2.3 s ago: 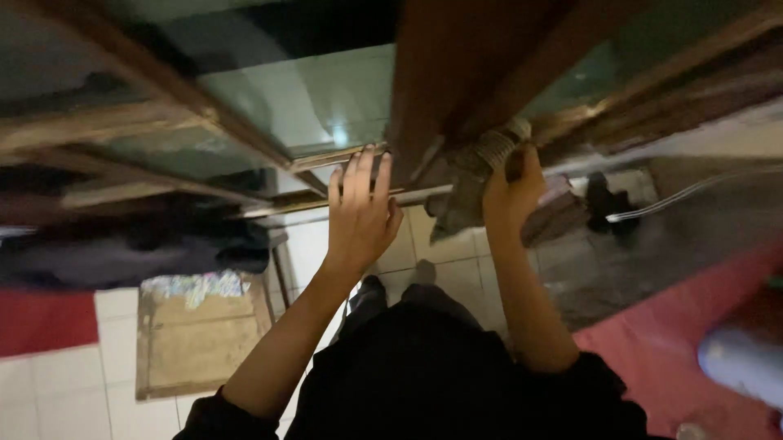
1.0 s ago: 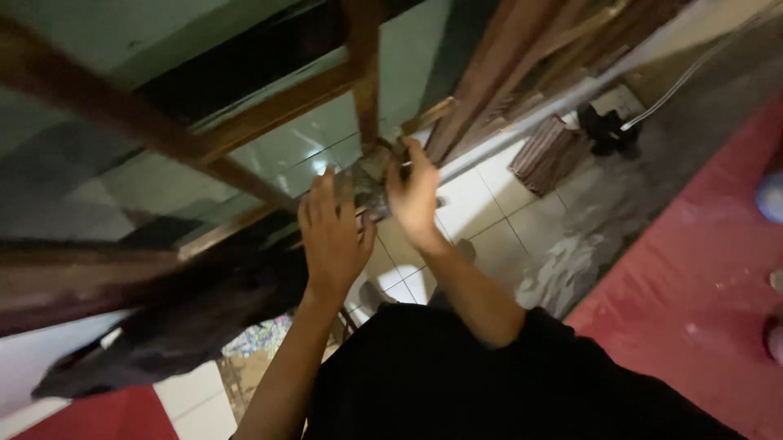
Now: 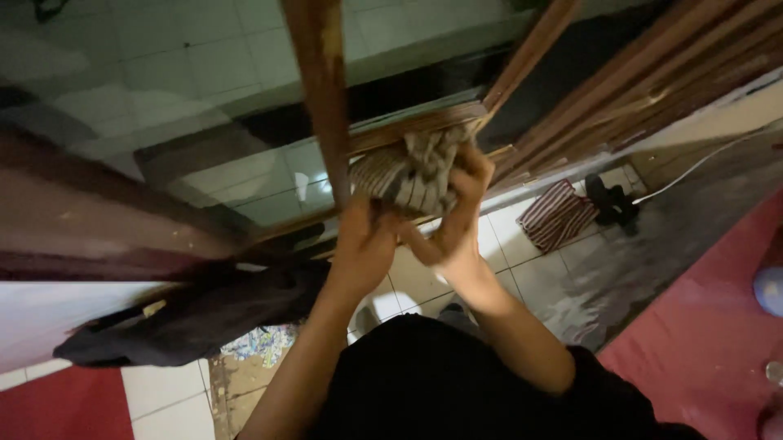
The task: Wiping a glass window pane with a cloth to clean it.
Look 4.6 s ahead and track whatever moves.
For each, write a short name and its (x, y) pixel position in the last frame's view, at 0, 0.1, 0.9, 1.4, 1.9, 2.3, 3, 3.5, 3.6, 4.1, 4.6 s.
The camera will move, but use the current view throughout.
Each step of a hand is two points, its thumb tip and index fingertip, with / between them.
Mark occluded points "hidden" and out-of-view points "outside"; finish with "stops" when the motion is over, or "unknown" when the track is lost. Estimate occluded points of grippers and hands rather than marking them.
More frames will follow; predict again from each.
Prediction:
gray checkered cloth: (410, 171) (404, 168) (369, 202) (371, 206) (392, 200) (356, 207) (385, 199) (395, 197) (407, 184) (381, 224) (394, 200)
left hand: (388, 214)/(386, 191) (382, 210)/(377, 193) (333, 228)/(315, 195) (333, 235)/(314, 204) (329, 232)/(316, 207) (338, 235)/(319, 213) (339, 231)/(323, 214) (346, 218)/(328, 201) (349, 216)/(333, 202) (365, 211)/(346, 205) (354, 250)/(349, 232)
right hand: (403, 216)/(440, 170) (400, 191)/(436, 159) (396, 211)/(389, 175) (397, 215)/(387, 181) (410, 209)/(401, 177) (376, 217)/(365, 187) (401, 209)/(395, 178) (408, 208)/(406, 175) (411, 198)/(421, 164) (398, 217)/(404, 200) (442, 179)/(414, 166)

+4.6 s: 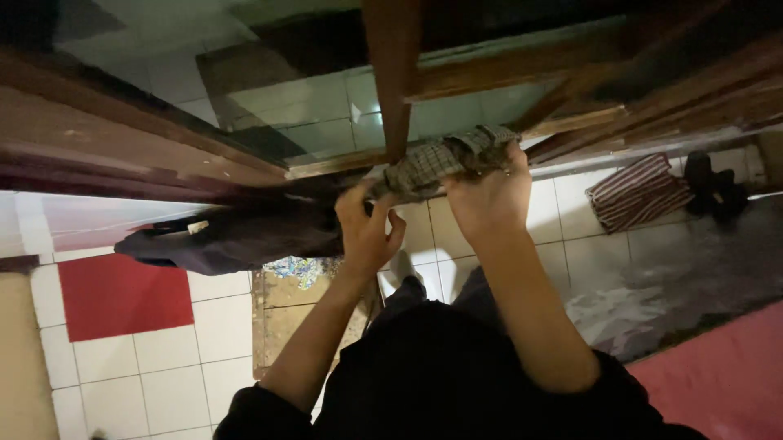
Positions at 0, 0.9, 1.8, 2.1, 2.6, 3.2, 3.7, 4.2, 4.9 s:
gray checkered cloth: (443, 161) (443, 177) (625, 132) (616, 146) (583, 168) (592, 175) (593, 171) (615, 173) (665, 88)
left hand: (394, 210)/(391, 191) (411, 186)/(424, 170) (641, 167)/(671, 110) (622, 151)/(646, 96) (631, 192)/(632, 159) (638, 202)/(658, 159) (646, 206)/(655, 174) (644, 259)/(662, 195) (609, 147)/(616, 93)
right hand: (501, 143)/(471, 126) (509, 164)/(474, 149) (628, 150)/(599, 123) (591, 136)/(584, 111) (550, 182)/(545, 163) (563, 190)/(563, 172) (553, 182)/(552, 172) (606, 193)/(596, 183) (712, 73)/(764, 19)

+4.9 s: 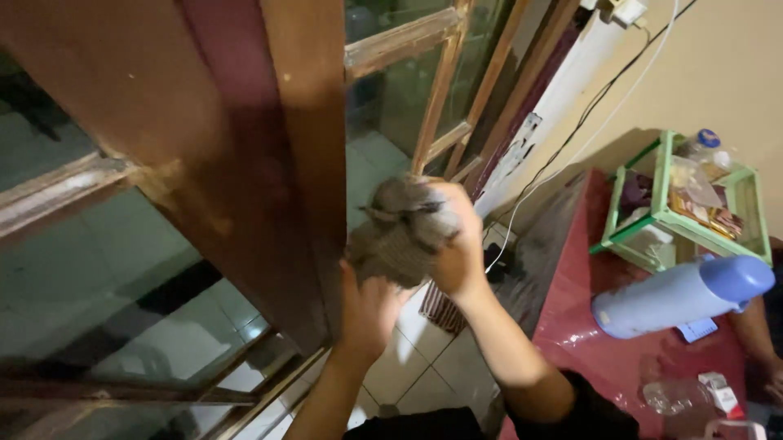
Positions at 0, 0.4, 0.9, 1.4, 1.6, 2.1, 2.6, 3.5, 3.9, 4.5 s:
gray checkered cloth: (404, 230) (418, 203) outside outside outside outside outside (397, 162) (399, 206) (414, 214)
left hand: (402, 269)/(387, 238) (415, 244)/(426, 226) (436, 47)/(418, 6) outside outside outside outside (353, 198)/(371, 134) (370, 251)/(381, 207) (366, 266)/(369, 233)
right hand: (413, 220)/(415, 192) (407, 238)/(424, 185) (423, 20)/outside (384, 27)/outside outside outside (381, 4)/outside (380, 187)/(385, 163) (388, 232)/(400, 200) (403, 227)/(415, 207)

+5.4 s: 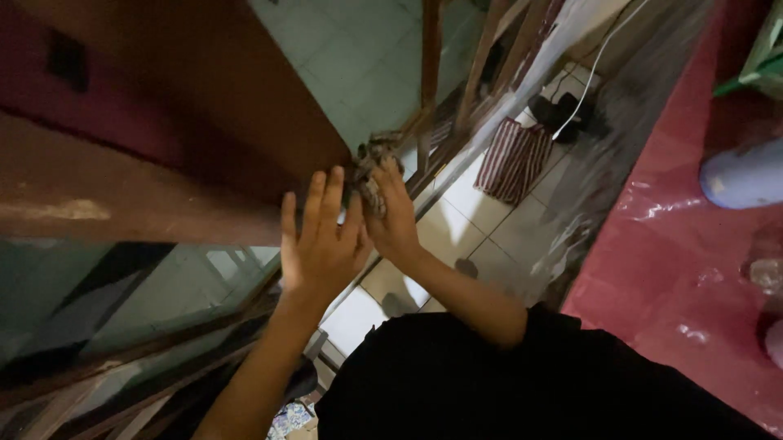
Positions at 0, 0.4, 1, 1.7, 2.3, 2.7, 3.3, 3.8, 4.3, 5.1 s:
gray checkered cloth: (377, 169) (405, 149) (389, 153) (345, 181) (324, 214) (288, 249) (217, 317) (193, 324) (163, 362) (256, 311)
left hand: (357, 220)/(351, 198) (341, 218)/(343, 189) (351, 206)/(339, 173) (303, 277)/(273, 246) (312, 294)/(277, 265) (252, 311)/(187, 298) (234, 335)/(193, 314) (192, 359)/(171, 345) (188, 372)/(155, 362) (259, 336)/(220, 315)
right hand: (368, 195)/(371, 163) (396, 172)/(411, 138) (389, 184)/(382, 156) (339, 223)/(330, 195) (326, 235)/(318, 192) (279, 288)/(247, 263) (221, 315)/(188, 317) (198, 327)/(168, 331) (175, 353)/(137, 358) (261, 292)/(231, 275)

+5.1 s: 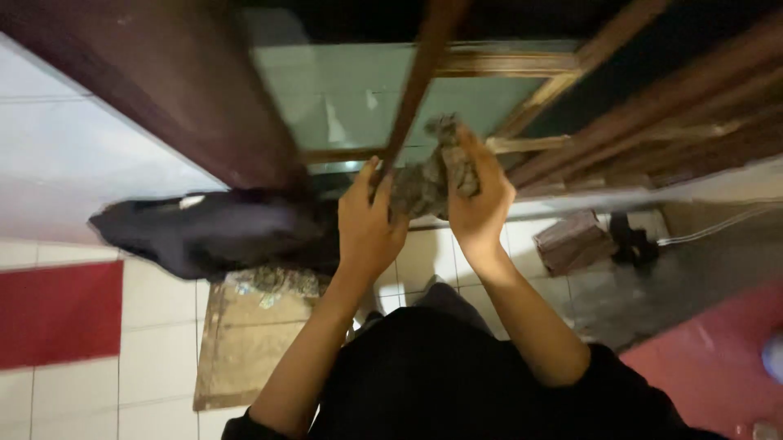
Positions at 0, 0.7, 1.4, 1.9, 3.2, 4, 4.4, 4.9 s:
gray checkered cloth: (437, 177) (472, 157) (474, 134) (586, 124) (547, 147) (560, 154) (585, 155) (624, 114)
left hand: (400, 207)/(390, 166) (456, 179)/(471, 158) (438, 182)/(442, 157) (524, 194)/(546, 156) (508, 187)/(504, 144) (525, 190)/(523, 142) (568, 200)/(568, 161) (591, 175)/(588, 137)
right hand: (448, 166)/(452, 132) (460, 184)/(484, 143) (475, 137)/(490, 110) (571, 136)/(608, 107) (547, 154)/(569, 136) (574, 146)/(579, 145) (613, 148)/(606, 147) (603, 121)/(642, 95)

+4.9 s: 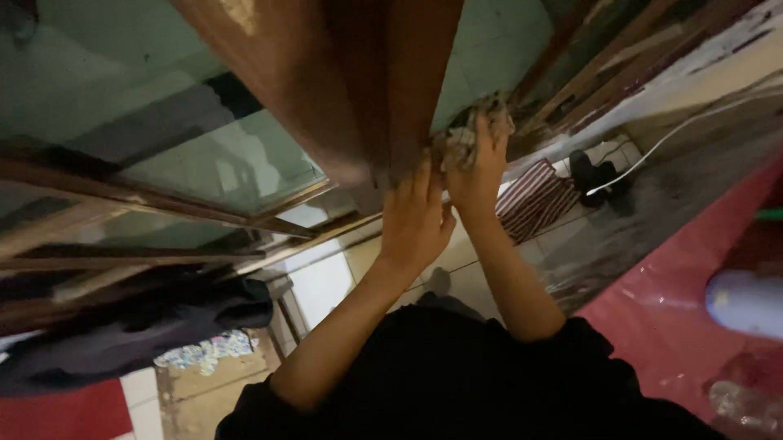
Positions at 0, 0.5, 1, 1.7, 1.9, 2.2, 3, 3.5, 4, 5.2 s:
gray checkered cloth: (472, 132) (465, 136) (460, 154) outside outside (609, 8) outside outside (629, 11) (648, 23)
left hand: (447, 211)/(435, 168) (446, 197)/(433, 156) (440, 198)/(428, 158) (466, 163)/(459, 98) (480, 141)/(472, 68) (502, 111)/(509, 44) (520, 107)/(524, 33) (500, 106)/(504, 30) (505, 112)/(514, 31) (483, 169)/(475, 113)
right hand: (454, 142)/(484, 110) (461, 147)/(465, 126) (463, 162)/(462, 139) outside outside (584, 19)/outside (613, 13)/outside outside (615, 31)/outside (645, 45)/outside

